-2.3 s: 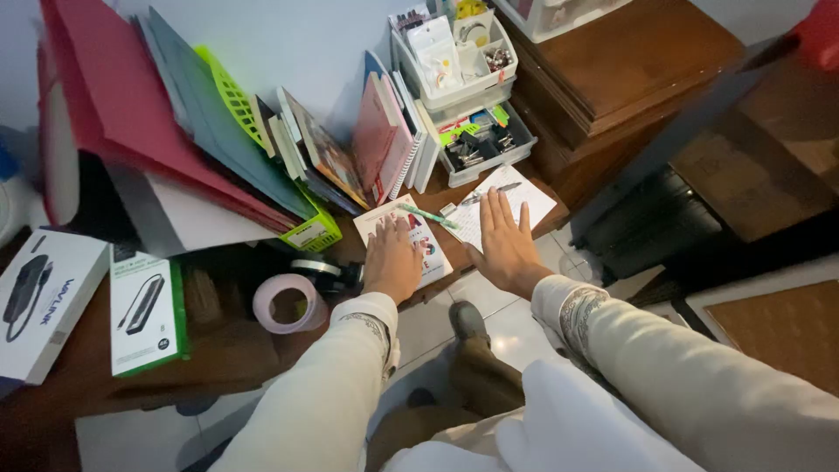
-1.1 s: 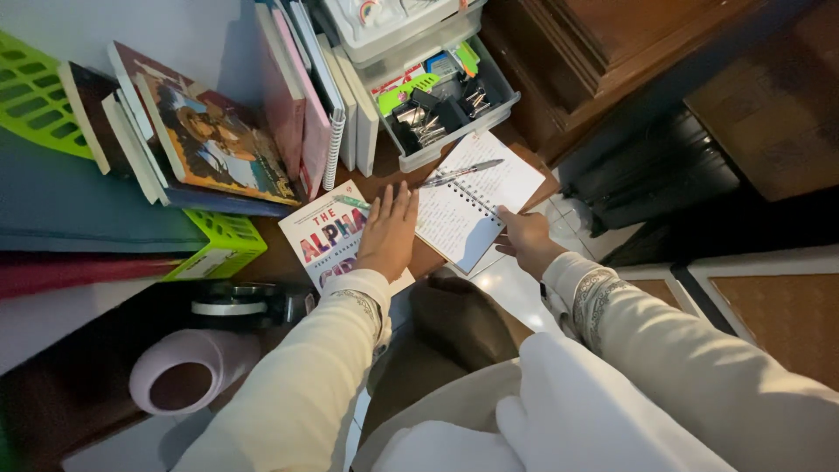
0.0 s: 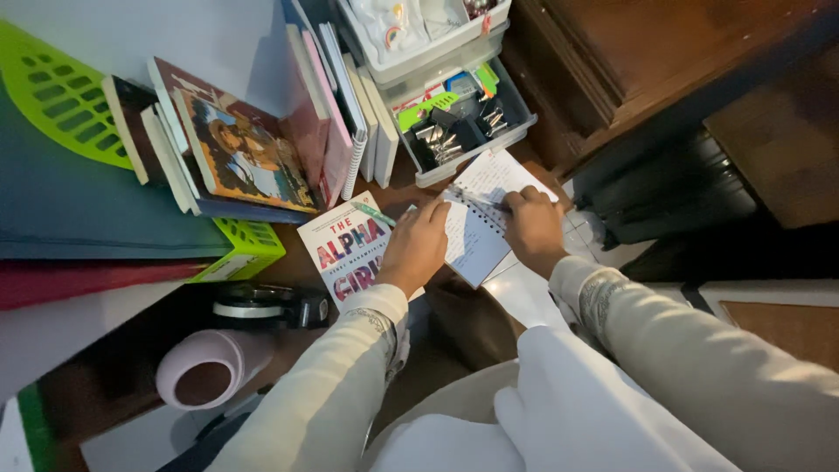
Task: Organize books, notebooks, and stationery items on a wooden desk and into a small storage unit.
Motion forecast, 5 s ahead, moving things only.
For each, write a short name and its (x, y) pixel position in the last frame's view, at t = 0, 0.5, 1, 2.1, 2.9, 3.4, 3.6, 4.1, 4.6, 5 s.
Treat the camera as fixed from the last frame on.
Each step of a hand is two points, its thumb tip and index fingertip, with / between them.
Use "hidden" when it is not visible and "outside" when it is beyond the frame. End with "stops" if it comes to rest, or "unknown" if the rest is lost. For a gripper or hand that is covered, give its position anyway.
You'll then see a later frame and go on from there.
black and clear pen: (477, 202) (511, 180) (531, 138) (540, 133) (505, 114) hidden hidden hidden hidden hidden
plastic drawer of pens: (439, 68) (439, 68) (459, 68) (464, 95) (465, 90) (475, 94) (475, 94) (455, 109) stops
left hand: (440, 229)/(445, 203) (457, 130)/(455, 114) (439, 107)/(433, 70) (455, 156)/(463, 146) (469, 131)/(475, 124) (442, 104)/(448, 99) (447, 104)/(448, 102) (387, 214)/(386, 192) (366, 250)/(358, 236) (360, 232)/(362, 226)
right hand: (506, 219)/(505, 204) (538, 196)/(538, 186) (547, 160)/(547, 152) (558, 158)/(557, 153) (533, 125)/(524, 102) (535, 147)/(543, 109) (537, 147)/(544, 109) (505, 187)/(509, 158) (433, 253)/(436, 237) (411, 242)/(415, 235)

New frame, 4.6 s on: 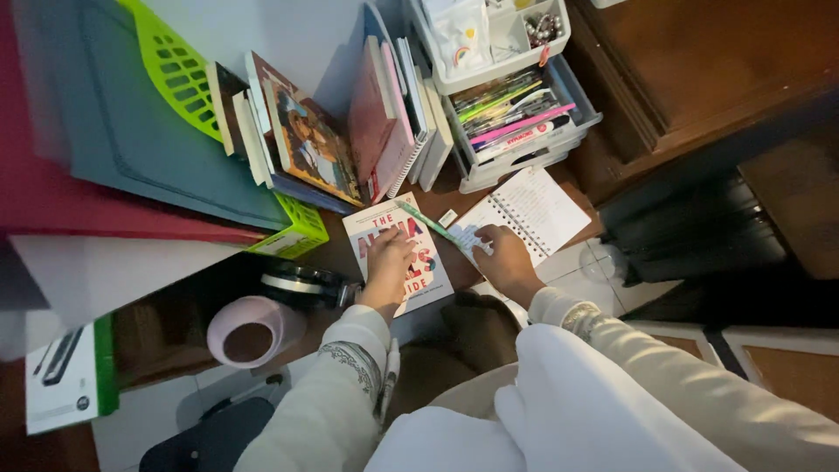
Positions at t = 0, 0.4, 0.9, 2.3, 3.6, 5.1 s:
green pen: (430, 223) (424, 217) (447, 225) (533, 109) (506, 96) hidden
plastic drawer of pens: (515, 114) (515, 114) (515, 114) (518, 106) (510, 96) (504, 85)
left hand: (408, 242)/(400, 229) (400, 226)/(402, 220) (410, 215)/(413, 210) (486, 117)/(493, 118) (487, 136)/(485, 121) (492, 93)/(491, 77)
right hand: (477, 250)/(480, 235) (455, 238)/(458, 232) (484, 233)/(484, 225) (581, 106)/(573, 98) (558, 92)/(546, 92) (552, 57)/(549, 70)

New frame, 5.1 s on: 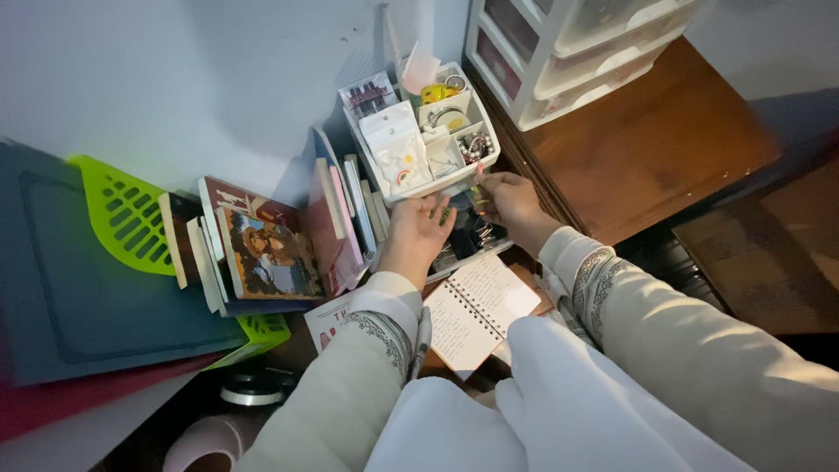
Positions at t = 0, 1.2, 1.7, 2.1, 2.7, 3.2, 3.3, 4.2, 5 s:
small white eraser: hidden hidden (406, 304) (406, 304) (405, 312) (444, 287) (456, 283) (492, 234) (472, 207)
plastic drawer of binder clips: (468, 236) (446, 219) (443, 213) (443, 213) (443, 213) (443, 213) (443, 213) (452, 214) (445, 217)
left hand: (430, 204)/(430, 186) (421, 274)/(406, 246) (381, 312)/(373, 284) (377, 339)/(377, 326) (400, 328)/(393, 323) (438, 304)/(433, 293) (448, 299)/(445, 282) (446, 257)/(440, 245) (458, 254)/(457, 244)
right hand: (480, 176)/(479, 185) (470, 244)/(476, 220) (502, 269)/(501, 253) (470, 336)/(462, 324) (455, 333)/(450, 327) (460, 289)/(451, 291) (470, 279)/(460, 278) (509, 230)/(501, 227) (483, 207)/(482, 209)

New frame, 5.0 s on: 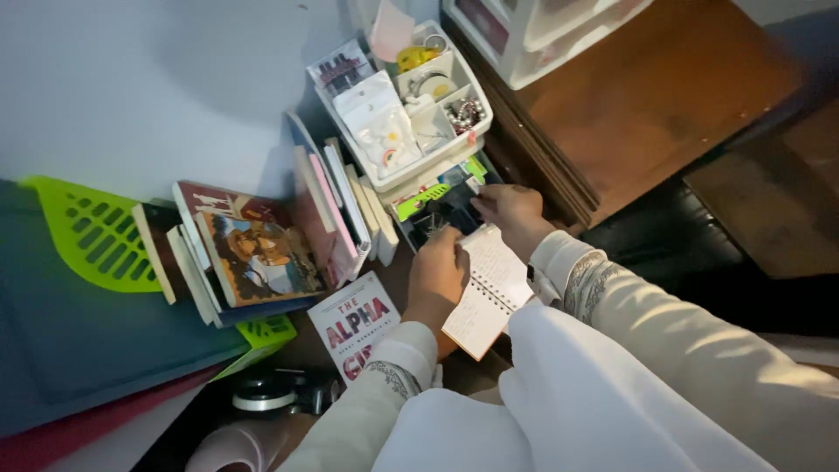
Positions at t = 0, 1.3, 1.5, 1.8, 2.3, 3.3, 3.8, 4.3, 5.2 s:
orange spiral notebook: (488, 290) (488, 290) (488, 290) (488, 290) (488, 290) (474, 286) (472, 285) (465, 292) (486, 302)
plastic drawer of binder clips: (443, 206) (453, 209) (455, 210) (449, 200) (439, 185) (438, 200) stops
left hand: (461, 247)/(459, 236) (463, 279)/(461, 266) (459, 283)/(456, 252) (450, 277)/(447, 237) (454, 241)/(437, 196) (440, 332)/(440, 326) (456, 354)/(458, 347) (437, 325)/(439, 319) (497, 374)/(445, 326)
right hand: (485, 187)/(485, 190) (515, 222)/(514, 218) (507, 230)/(502, 218) (496, 214)/(480, 196) (467, 172)/(455, 156) (514, 303)/(518, 265) (515, 309)/(529, 267) (514, 316)/(526, 301) (533, 356)/(510, 327)

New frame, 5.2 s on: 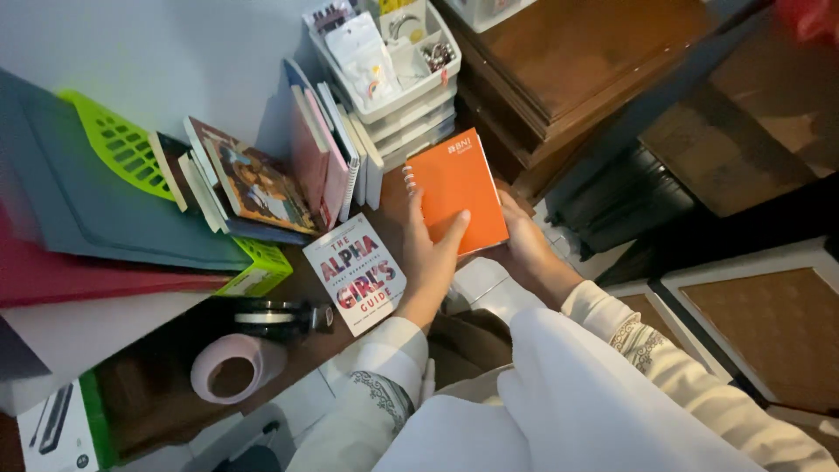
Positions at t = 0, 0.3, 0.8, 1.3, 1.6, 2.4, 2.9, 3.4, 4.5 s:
orange spiral notebook: (458, 194) (493, 176) (629, 42) (618, 28) (595, 42) (578, 29) stops
The Alpha Girl's Guide book: (357, 273) (357, 273) (357, 273) (357, 273) (357, 273) (357, 273) (348, 253) (352, 257) (441, 225)
left hand: (464, 216)/(420, 185) (485, 188)/(450, 152) (569, 62)/(563, 58) (528, 50)/(531, 55) (508, 83)/(499, 78) (369, 251)/(364, 249) (348, 307)/(343, 306) (357, 299)/(347, 307) (400, 249)/(408, 239)
right hand: (493, 199)/(475, 190) (519, 186)/(506, 179) (654, 55)/(650, 38) (622, 33)/(618, 36) (598, 61)/(589, 82) (424, 203)/(433, 217) (389, 277)/(386, 262) (385, 269)/(387, 277) (488, 206)/(463, 220)

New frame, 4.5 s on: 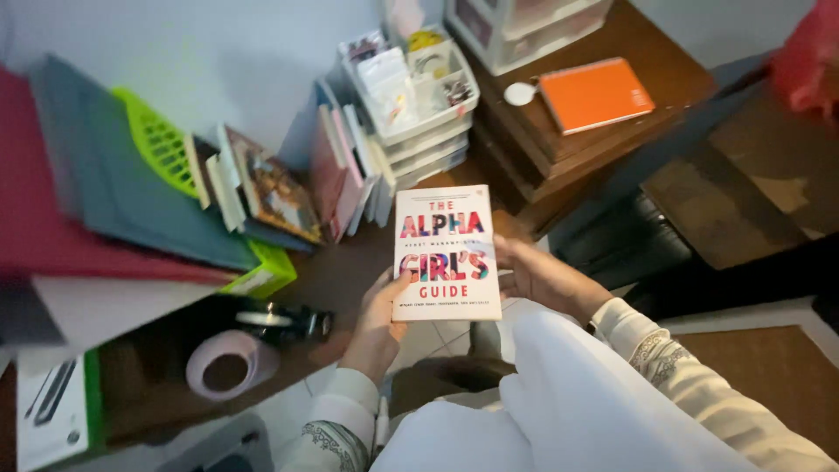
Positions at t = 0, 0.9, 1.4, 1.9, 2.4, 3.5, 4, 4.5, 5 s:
The Alpha Girl's Guide book: (444, 253) (613, 74) (599, 81) (600, 68) (602, 61) stops
pink loose leaf paper packs: (333, 170) (333, 170) (333, 170) (333, 170) (333, 170) (324, 154) (329, 145) (296, 174) (300, 190)
left hand: (405, 272)/(413, 263) (557, 80)/(562, 92) (567, 77)/(562, 89) (575, 76)/(572, 85) (462, 131)/(463, 125) (339, 155)/(318, 147) (332, 150)/(315, 151) (279, 160)/(267, 166) (223, 180)/(240, 171)
right hand: (494, 238)/(469, 249) (647, 76)/(633, 76) (641, 88)/(631, 95) (650, 72)/(635, 82) (532, 114)/(533, 126) (350, 195)/(342, 176) (358, 198)/(353, 190) (360, 200)/(353, 193) (330, 163)/(352, 139)

